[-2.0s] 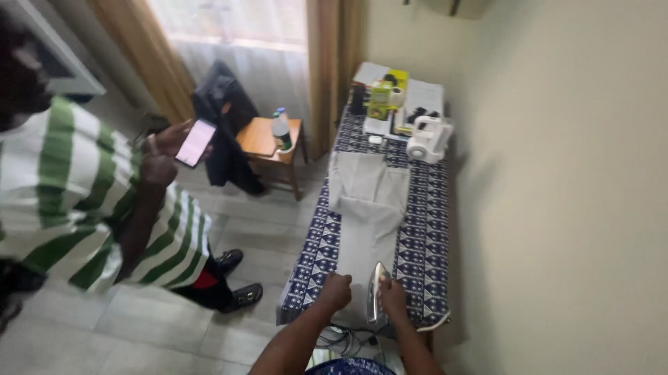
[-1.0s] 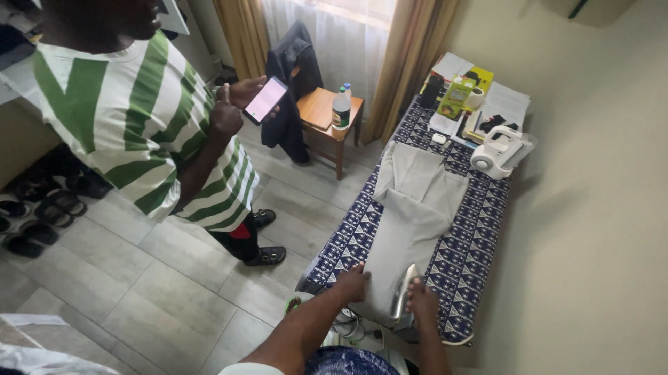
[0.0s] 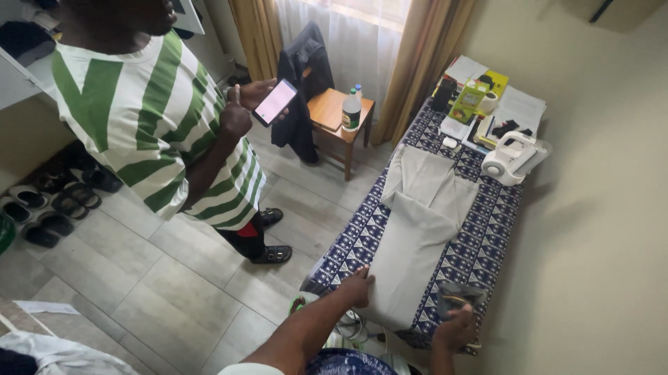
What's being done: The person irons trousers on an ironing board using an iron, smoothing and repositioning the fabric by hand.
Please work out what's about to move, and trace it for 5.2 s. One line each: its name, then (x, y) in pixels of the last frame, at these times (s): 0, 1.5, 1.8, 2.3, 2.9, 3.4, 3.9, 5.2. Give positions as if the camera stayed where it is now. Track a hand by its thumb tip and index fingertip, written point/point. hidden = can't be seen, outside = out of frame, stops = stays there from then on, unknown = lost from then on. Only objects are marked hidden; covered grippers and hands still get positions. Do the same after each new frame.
left hand: (364, 298)/(374, 273) (364, 298)/(372, 271) (364, 297)/(372, 270) (363, 298)/(371, 270) (363, 300)/(371, 271) (363, 173)/(352, 159) (344, 156)/(314, 155) (349, 173)/(324, 168)

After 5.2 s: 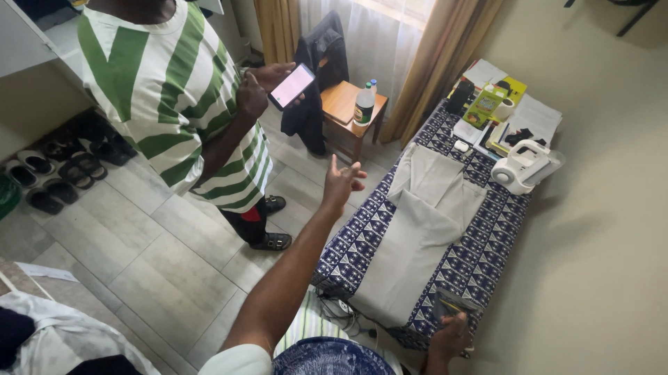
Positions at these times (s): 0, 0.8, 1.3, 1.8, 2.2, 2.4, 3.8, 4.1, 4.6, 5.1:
grey and silver clothes iron: (454, 306) (453, 301) (450, 298) (447, 295) (454, 301) (456, 306) (455, 309) (456, 308) (458, 308) (465, 278)
left hand: (358, 165)/(332, 158) (324, 148)/(330, 148) outside unknown

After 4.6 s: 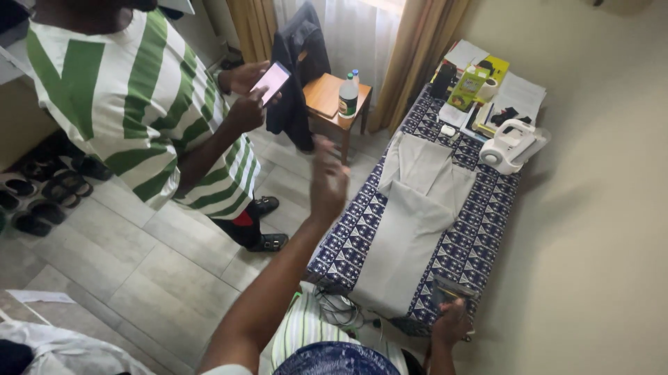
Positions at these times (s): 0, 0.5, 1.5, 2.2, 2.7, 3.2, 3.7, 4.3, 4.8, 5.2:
grey and silver clothes iron: (452, 293) (456, 263) (403, 262) (401, 253) (397, 264) stops
left hand: (345, 170)/(324, 149) (374, 300)/(378, 281) (367, 330)/(371, 306) (373, 319)/(374, 305) (353, 294)/(353, 288) (353, 295)/(355, 288) (353, 294)/(352, 288) (354, 286)/(351, 285) (352, 289)/(349, 287) (353, 301)/(352, 289)
right hand: (461, 301)/(445, 307) (447, 270)/(448, 265) (412, 252)/(407, 259) (405, 235)/(404, 246) (405, 246)/(401, 255) stops

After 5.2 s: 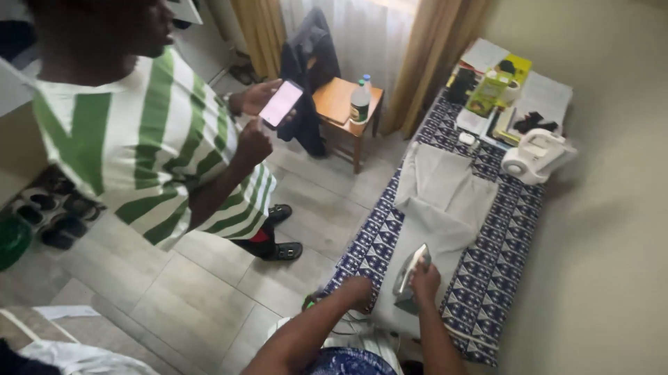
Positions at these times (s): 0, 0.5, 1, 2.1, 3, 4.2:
grey and silver clothes iron: (412, 276) (403, 281) (407, 262) (403, 249) stops
left hand: (365, 312)/(363, 299) (384, 294)/(386, 284) (386, 289)/(386, 287) (377, 293)/(378, 291) (364, 304)/(364, 292) (365, 300)/(364, 293)
right hand: (421, 257)/(417, 266) (410, 269)/(406, 278) (410, 246)/(407, 258) (405, 232)/(404, 241) stops

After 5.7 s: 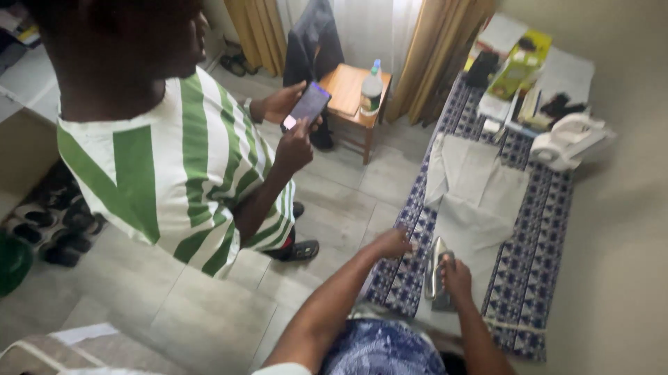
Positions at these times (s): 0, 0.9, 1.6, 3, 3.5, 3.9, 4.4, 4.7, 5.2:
grey and silver clothes iron: (438, 272) (441, 263) (441, 263) (436, 258) (433, 263) (439, 244) (450, 300) (463, 262) (478, 267)
left hand: (412, 243)/(403, 235) (380, 129)/(343, 121) (404, 155)/(401, 148) (449, 227)/(407, 177) (414, 308)/(409, 285) (422, 322)/(418, 297) (432, 293)/(435, 285) (437, 279)/(443, 266) (443, 273)/(445, 242)
right hand: (446, 254)/(442, 264) (449, 244)/(444, 253) (448, 245)/(443, 254) (439, 235)/(437, 247) (437, 244)/(433, 252) (437, 225)/(436, 236) (453, 287)/(449, 299) (471, 249)/(464, 260) (489, 250)/(483, 257)

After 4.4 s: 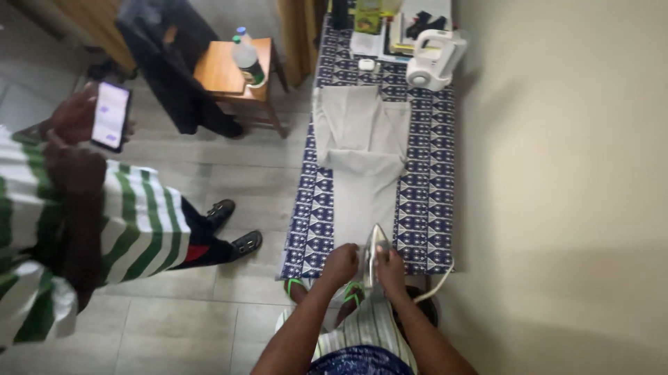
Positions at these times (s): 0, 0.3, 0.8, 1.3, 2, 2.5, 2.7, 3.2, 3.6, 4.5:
grey and silver clothes iron: (376, 258) (379, 220) (395, 221) (396, 247) (393, 236) (391, 234) (394, 237) (391, 241) (389, 254) (389, 242)
left hand: (356, 258)/(358, 250) (358, 243)/(362, 229) (365, 236)/(361, 206) (320, 191)/(309, 173) (202, 135)/(152, 134) (195, 129)/(148, 130) (221, 139)/(224, 142) (368, 283)/(369, 270) (351, 268)/(350, 257) (198, 108)/(152, 95)
right hand: (375, 246)/(376, 257) (382, 206)/(380, 218) (401, 201)/(398, 210) (403, 234)/(398, 240) (402, 216)/(396, 225) (400, 215)/(395, 224) (403, 216)/(397, 224) (398, 220)/(392, 227) (393, 233)/(389, 242) (396, 224)/(391, 234)

